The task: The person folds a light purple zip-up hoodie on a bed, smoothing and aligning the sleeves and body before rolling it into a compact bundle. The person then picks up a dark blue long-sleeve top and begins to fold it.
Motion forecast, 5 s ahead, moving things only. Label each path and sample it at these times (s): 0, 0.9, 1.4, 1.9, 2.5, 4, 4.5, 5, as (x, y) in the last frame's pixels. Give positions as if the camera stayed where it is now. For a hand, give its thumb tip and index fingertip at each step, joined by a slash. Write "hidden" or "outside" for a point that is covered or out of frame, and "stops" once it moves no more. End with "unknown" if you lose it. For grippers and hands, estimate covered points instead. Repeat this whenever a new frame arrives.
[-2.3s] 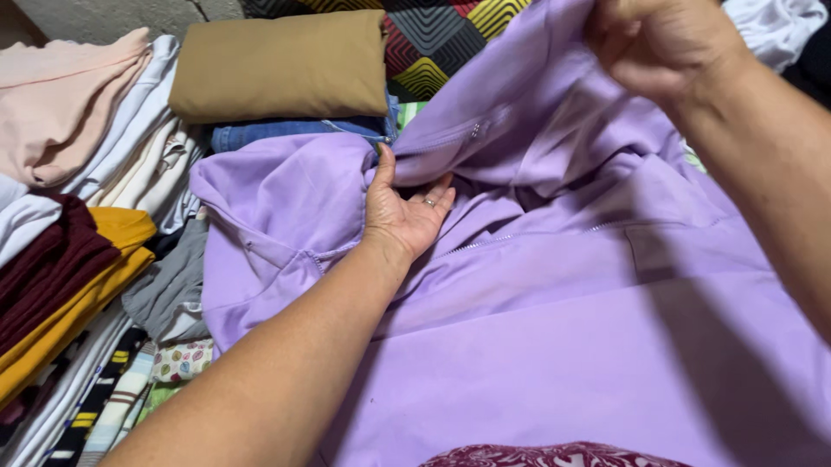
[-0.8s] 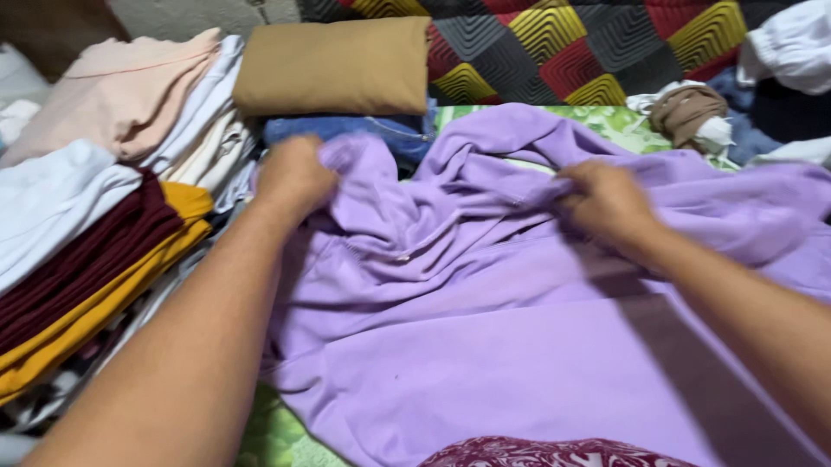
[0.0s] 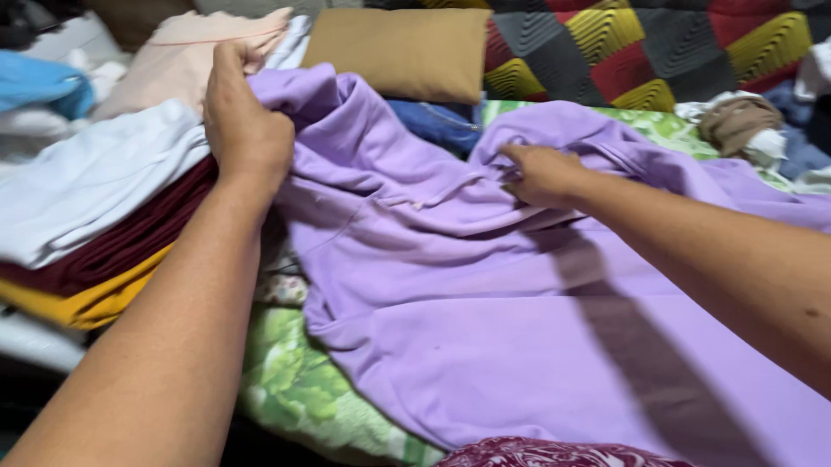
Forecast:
light purple zip-up hoodie: (545, 272) (558, 281) (554, 256) (576, 287) (565, 296) (586, 319) (584, 314) (576, 306)
left hand: (267, 107)/(258, 72) (446, 172)/(451, 154) (330, 89)/(337, 82) (361, 234)/(374, 228) (532, 249)/(519, 208) (581, 180)/(583, 144) (587, 184)/(590, 177) (562, 151)/(550, 129)
right hand: (509, 186)/(506, 152) (617, 98)/(628, 88) (651, 207)/(680, 191) (820, 310)/(787, 307) outside (710, 176)/(709, 162) (754, 29)/(753, 38) (812, 226)/(806, 246)

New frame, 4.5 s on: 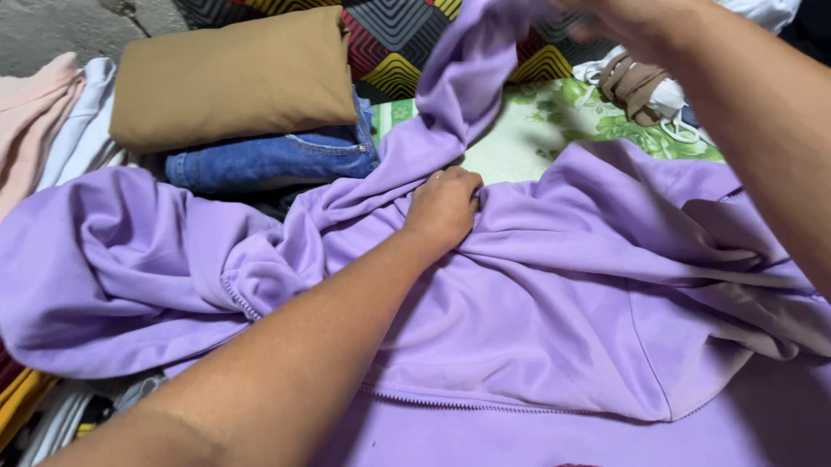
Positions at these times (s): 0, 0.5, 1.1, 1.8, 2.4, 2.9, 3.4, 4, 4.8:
light purple zip-up hoodie: (506, 324) (497, 318) (478, 314) (514, 289) (508, 273) (493, 268) (481, 286) (469, 299) (498, 302)
left hand: (473, 196)/(475, 188) (441, 169)/(425, 149) (393, 148)/(381, 131) (375, 83)/(373, 79) (518, 306)/(523, 254) (477, 321)/(497, 273) (404, 331)/(420, 287) (254, 285)/(266, 270) outside/(452, 418)
right hand: (578, 17)/(581, 24) (675, 188)/(675, 205) (701, 156)/(689, 147) (799, 2)/outside (693, 178)/(707, 181) (747, 192)/(758, 193) (761, 171)/(783, 146) (567, 249)/(566, 213) (748, 231)/(791, 245)

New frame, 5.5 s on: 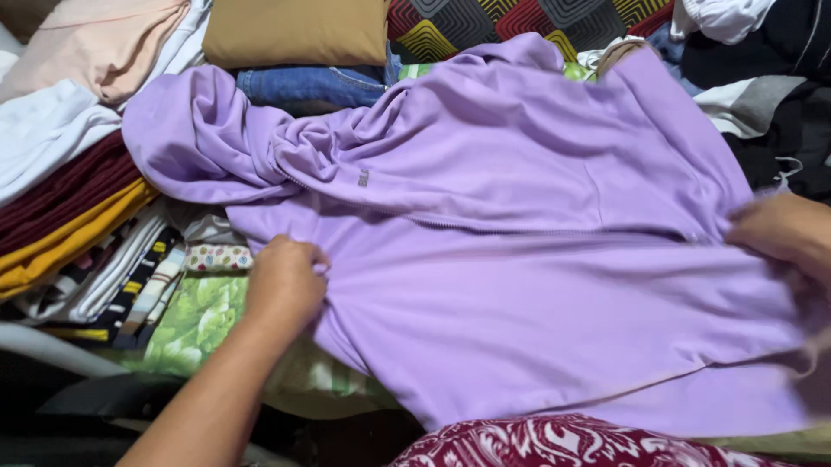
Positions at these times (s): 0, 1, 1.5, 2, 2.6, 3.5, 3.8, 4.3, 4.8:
light purple zip-up hoodie: (493, 233) (491, 235) (499, 227) (499, 214) (475, 210) (474, 202) (466, 209) (458, 204) (470, 204)
left hand: (320, 273)/(324, 262) (441, 97)/(439, 72) (424, 33)/(416, 37) (493, 159)/(487, 123) (380, 152)/(383, 131) (385, 79)/(387, 70) (448, 119)/(452, 118) (411, 91)/(430, 114) (429, 75)/(454, 116)
right hand: (721, 237)/(737, 211) (670, 102)/(686, 94) (745, 30)/(761, 20) (573, 146)/(579, 115) (547, 191)/(551, 161) (542, 67)/(548, 69) (509, 27)/(517, 6) (510, 133)/(497, 127) (558, 90)/(550, 77)

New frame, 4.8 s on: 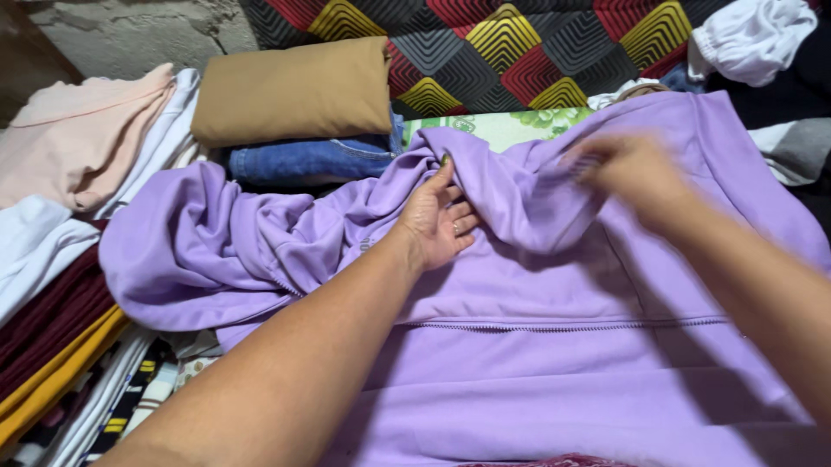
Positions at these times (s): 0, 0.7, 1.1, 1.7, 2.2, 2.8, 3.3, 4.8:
light purple zip-up hoodie: (500, 292) (515, 295) (526, 291) (533, 296) (515, 311) (520, 322) (517, 313) (529, 298)
left hand: (441, 158)/(467, 188) (404, 230)/(416, 216) (347, 232)/(360, 223) (350, 224)/(354, 210) (339, 276)/(333, 255) (395, 259)/(393, 248) (357, 246)/(358, 229) (400, 232)/(414, 222)
right hand: (589, 164)/(577, 149) (798, 233)/(806, 215) (726, 180)/(728, 160) (733, 182)/(736, 169) (756, 157)/(757, 153) (509, 203)/(511, 196) (490, 190)/(494, 194) (670, 156)/(671, 154)

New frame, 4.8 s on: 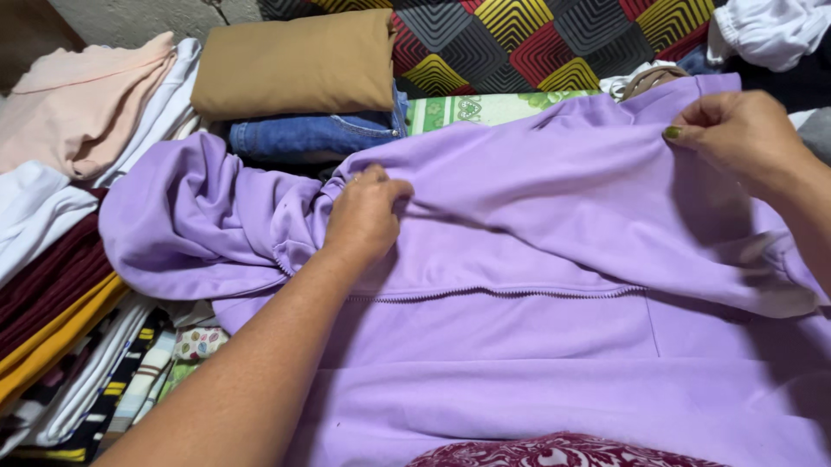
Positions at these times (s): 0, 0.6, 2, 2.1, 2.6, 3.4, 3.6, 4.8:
light purple zip-up hoodie: (519, 279) (508, 269) (521, 302) (525, 312) (519, 313) (530, 306) (521, 298) (509, 335)
left hand: (395, 208)/(410, 199) (392, 212)/(369, 172) (491, 382)/(502, 347) (501, 430)/(509, 407) (434, 347)/(438, 329) (216, 208)/(203, 209) (235, 188)/(263, 210) (354, 218)/(347, 225)
right hand: (670, 143)/(671, 142) (764, 169)/(771, 155) (686, 319)/(680, 307) (694, 356)/(682, 351) (652, 402)/(636, 387) (542, 312)/(552, 315) (523, 319)/(539, 324) (404, 193)/(376, 186)

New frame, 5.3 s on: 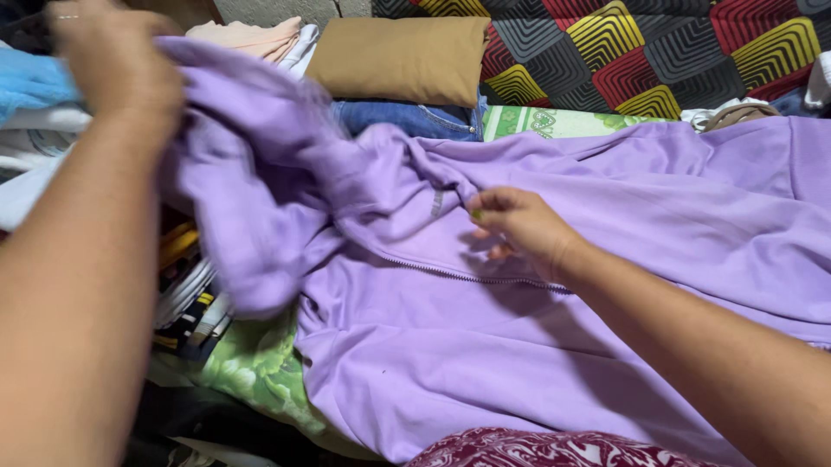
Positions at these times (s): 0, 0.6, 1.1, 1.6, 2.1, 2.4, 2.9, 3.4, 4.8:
light purple zip-up hoodie: (545, 279) (543, 275) (551, 288) (561, 282) (565, 284) (572, 295) (574, 289) (589, 275) (608, 279)
left hand: (167, 62)/(178, 43) (234, 11)/(226, 5) (439, 81)/(430, 73) (419, 243)/(403, 205) (318, 120)/(317, 128) (393, 169)/(382, 143) (361, 107)/(363, 102) (496, 0)/(487, 20) (523, 215)/(510, 180)
right hand: (473, 216)/(464, 209) (375, 254)/(362, 218) (432, 156)/(417, 165) (486, 209)/(461, 223) (581, 128)/(535, 135) (542, 191)/(523, 184) (534, 184)/(526, 166) (657, 147)/(623, 137) (739, 210)/(742, 216)

